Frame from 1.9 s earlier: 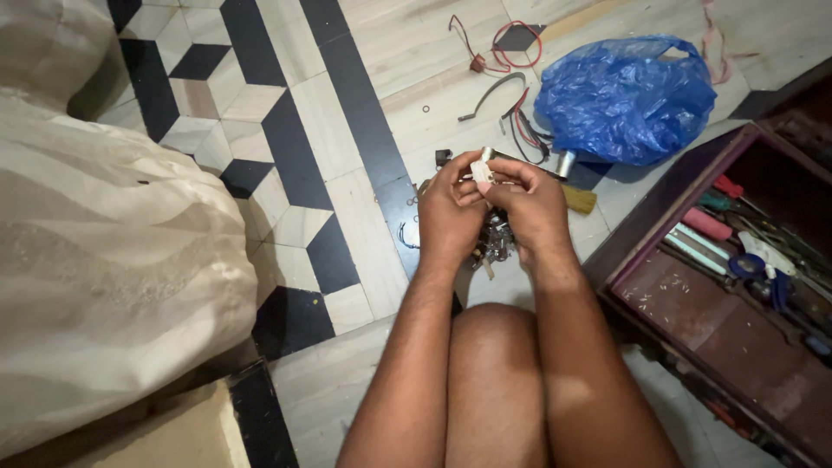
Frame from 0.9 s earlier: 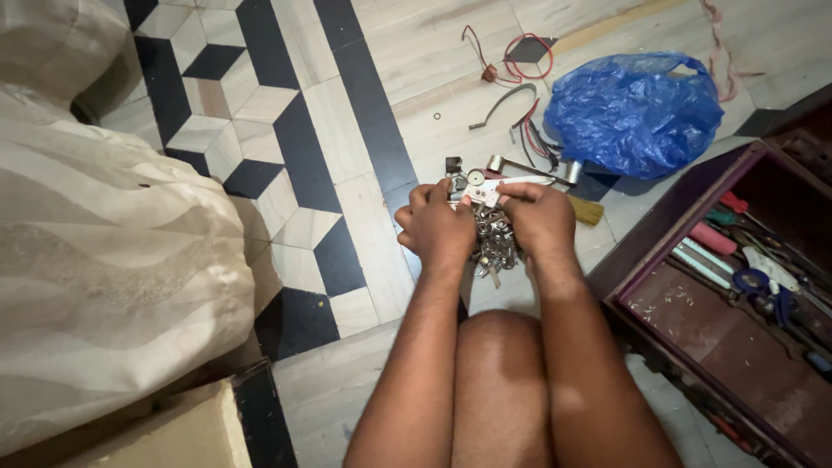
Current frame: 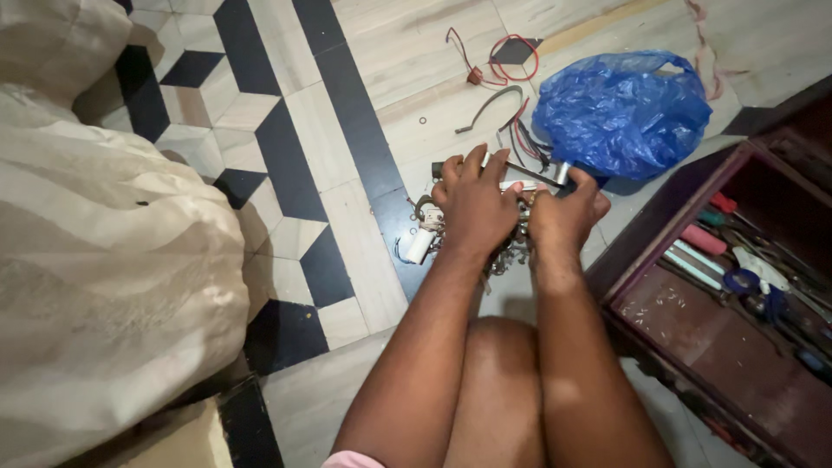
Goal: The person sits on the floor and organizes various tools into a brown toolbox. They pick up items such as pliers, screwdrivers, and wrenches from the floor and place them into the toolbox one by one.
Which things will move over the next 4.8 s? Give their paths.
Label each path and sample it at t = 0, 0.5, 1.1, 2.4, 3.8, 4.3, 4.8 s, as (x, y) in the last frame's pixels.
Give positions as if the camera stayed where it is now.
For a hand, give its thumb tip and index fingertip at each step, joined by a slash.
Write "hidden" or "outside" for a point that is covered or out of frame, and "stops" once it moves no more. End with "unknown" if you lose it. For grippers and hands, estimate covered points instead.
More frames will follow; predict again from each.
metal socket wrench: (525, 170) (518, 176) (483, 184) (707, 322) (647, 294) stops
left hand: (518, 191)/(505, 151) (504, 192)/(486, 152) (443, 171)/(436, 156) (670, 290)/(683, 274) (628, 306)/(610, 283) (684, 356)/(641, 316) (716, 369)/(668, 305)
right hand: (542, 188)/(570, 172) (544, 186)/(562, 171) (530, 179)/(526, 179) (759, 370)/(747, 342) (691, 346)/(693, 308) (707, 343)/(696, 309) (699, 349)/(683, 313)

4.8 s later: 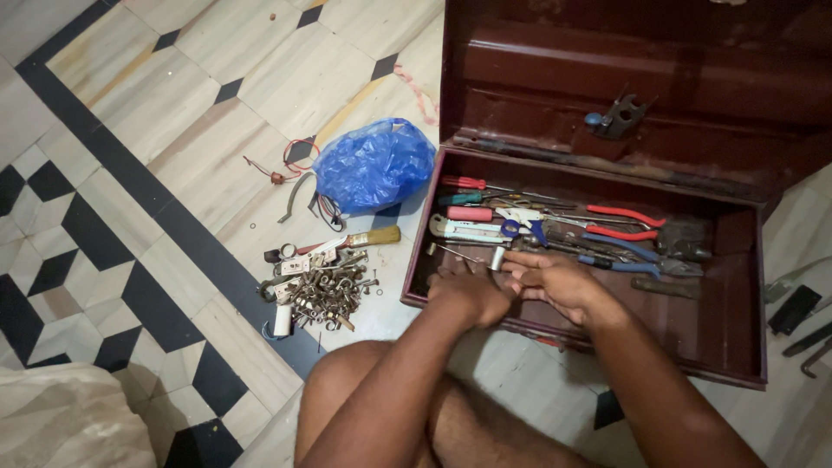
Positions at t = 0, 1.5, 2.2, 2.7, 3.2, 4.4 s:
dark L-shaped hex key: (816, 356) (816, 356) (816, 356) (816, 356) (816, 356) outside
left hand: (517, 284)/(480, 259) (485, 264)/(477, 268) (718, 345)/(683, 364) outside outside outside
right hand: (519, 278)/(506, 260) (522, 266)/(509, 256) outside outside outside/(831, 384) outside

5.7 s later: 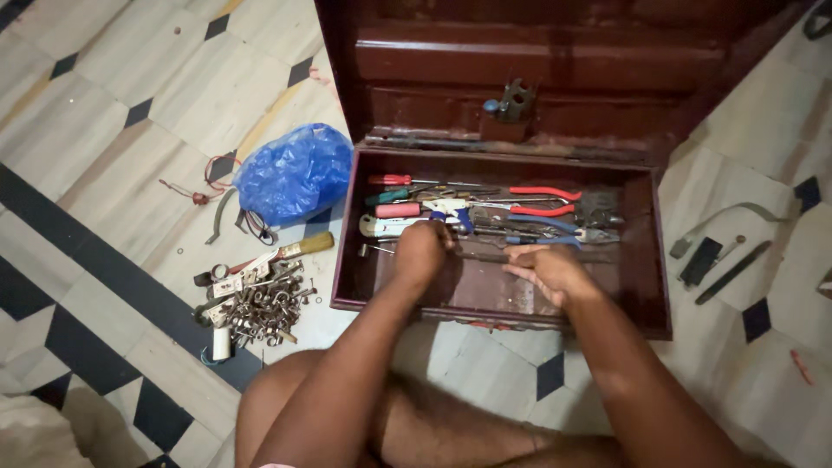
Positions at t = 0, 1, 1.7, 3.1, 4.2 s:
left hand: (442, 239)/(447, 239) (439, 238)/(448, 232) (443, 268)/(437, 263) (453, 277)/(449, 268) (445, 287)/(443, 285)

